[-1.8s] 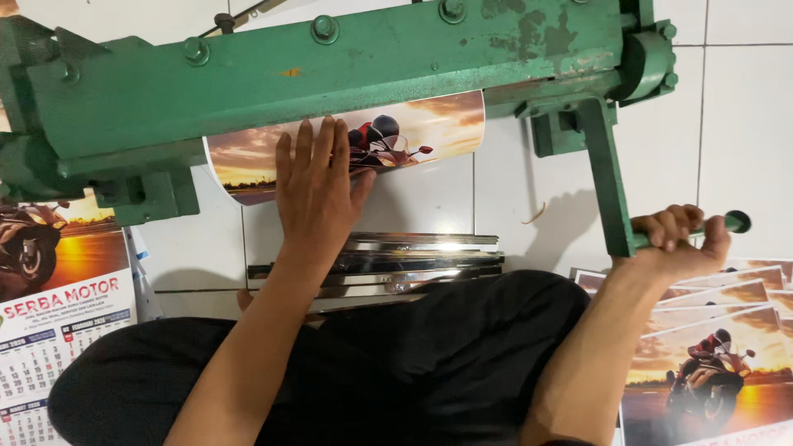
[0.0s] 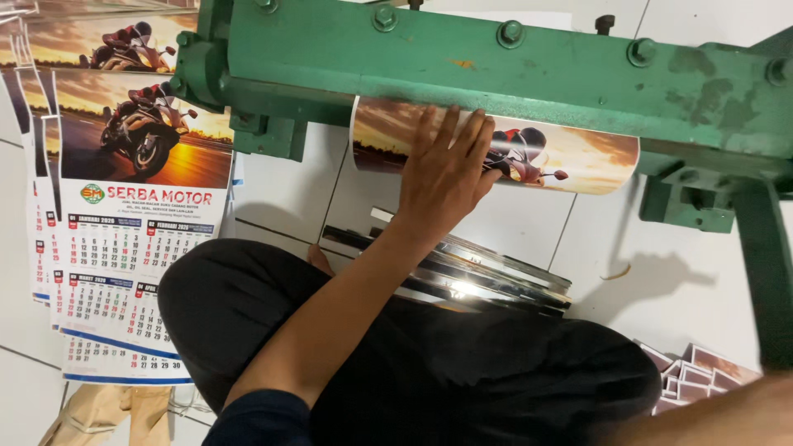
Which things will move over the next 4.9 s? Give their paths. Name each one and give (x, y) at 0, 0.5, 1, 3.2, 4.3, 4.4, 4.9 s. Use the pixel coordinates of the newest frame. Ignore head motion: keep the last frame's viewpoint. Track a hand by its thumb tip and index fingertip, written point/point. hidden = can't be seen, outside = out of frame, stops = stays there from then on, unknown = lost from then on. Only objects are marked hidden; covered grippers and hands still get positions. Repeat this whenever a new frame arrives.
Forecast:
motorcycle wall calendar: (496, 149) (508, 135) (515, 136) outside (172, 196) (172, 199) (172, 207)
green press lever handle: hidden (756, 310) (761, 371) stops
thin metal binding strip: hidden hidden hidden hidden (458, 277) (471, 284) (466, 304)
left hand: (499, 175)/(492, 125) (486, 165)/(499, 119) (475, 169)/(503, 128) outside (125, 319)/(109, 329) (114, 323)/(76, 346) (312, 306)/(292, 286)

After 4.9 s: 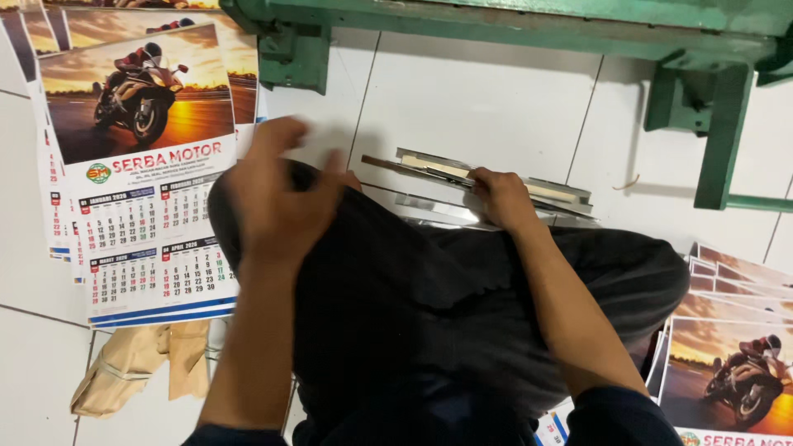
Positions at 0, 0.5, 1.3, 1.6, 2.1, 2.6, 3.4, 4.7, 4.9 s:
thin metal binding strip: (477, 186) (469, 192) (529, 29) (524, 7) (529, 15) (524, 19) (531, 15) (531, 15) hidden
motorcycle wall calendar: (731, 415) (731, 415) (731, 415) (731, 415) (731, 415) (728, 434) (693, 282) (509, 120) (510, 101)
left hand: (334, 163)/(311, 142) (456, 187)/(457, 190) (468, 30)/(454, 44) (447, 5)/(464, 14) (489, 91)/(479, 11) (516, 91)/(478, 15) (628, 316)/(629, 275) (430, 81)/(398, 65) (426, 43)/(397, 12)
right hand: (478, 194)/(471, 183) (469, 199)/(476, 187) (601, 36)/(591, 50) (582, 9)/(577, 17) (631, 128)/(655, 109) (640, 349)/(699, 350) (746, 396)/(637, 290) (645, 110)/(675, 89) (636, 75)/(666, 53)

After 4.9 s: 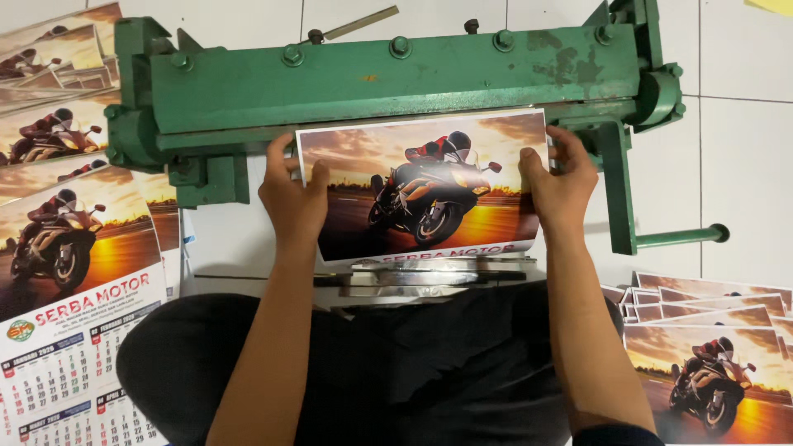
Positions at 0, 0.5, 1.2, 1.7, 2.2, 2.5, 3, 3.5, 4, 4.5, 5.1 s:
motorcycle wall calendar: (424, 192) (424, 157) (410, 155) (404, 147) (408, 139) (408, 141) (406, 139) (404, 135) (397, 132) (368, 140) (356, 169)
left hand: (323, 171)/(291, 145) (315, 163)/(294, 140) (310, 156)/(296, 139) (306, 150)/(294, 133) (306, 148)/(298, 132) (309, 144)/(296, 130) (308, 141)/(299, 130) (305, 141)/(295, 127) (308, 134)/(297, 130) (306, 139)/(296, 132) (312, 134)/(298, 128)
right hand: (527, 159)/(547, 137) (528, 151)/(545, 132) (532, 148)/(543, 130) (532, 147)/(547, 124) (537, 141)/(538, 120) (528, 140)/(532, 122) (521, 131)/(527, 119) (521, 126)/(525, 118) (488, 123)/(506, 111) (440, 119)/(468, 120) (451, 114)/(478, 119)

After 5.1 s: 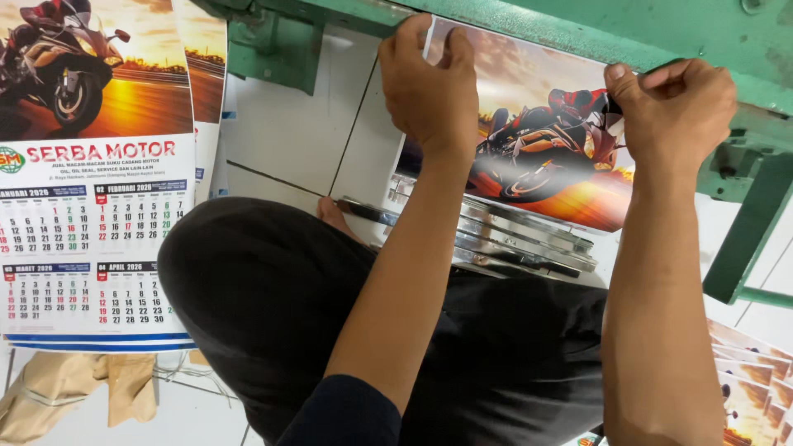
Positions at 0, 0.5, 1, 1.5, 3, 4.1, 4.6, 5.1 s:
motorcycle wall calendar: (533, 130) (538, 136) (553, 139) (550, 139) (556, 141) (552, 141) (552, 142) (559, 141)
left hand: (454, 47)/(436, 32) (471, 43)/(436, 34) (476, 44)/(432, 33) (475, 41)/(434, 34) (468, 45)/(426, 31) (475, 47)/(442, 37) (473, 46)/(441, 36) (537, 58)/(490, 2)
right hand: (614, 79)/(647, 99) (609, 83)/(641, 102) (644, 110)/(661, 100) (714, 117)/(726, 122) (707, 119)/(712, 128) (712, 118)/(719, 125) stops

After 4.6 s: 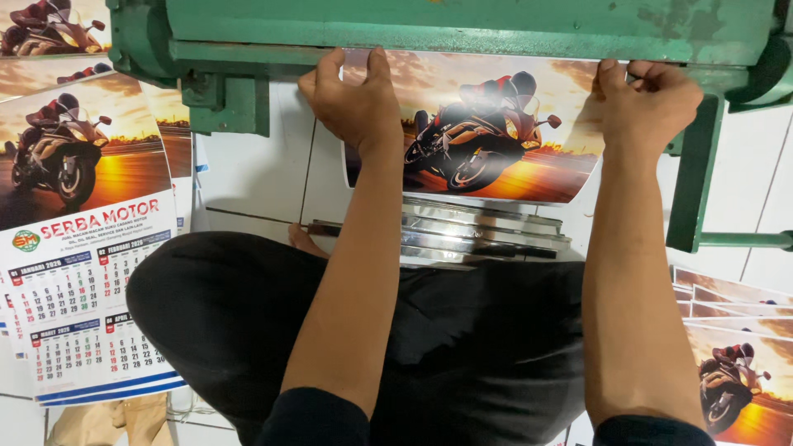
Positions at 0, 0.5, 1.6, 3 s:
left hand: (375, 62)/(347, 59) (409, 59)/(358, 23) (489, 66)/(500, 20) (492, 66)/(500, 20)

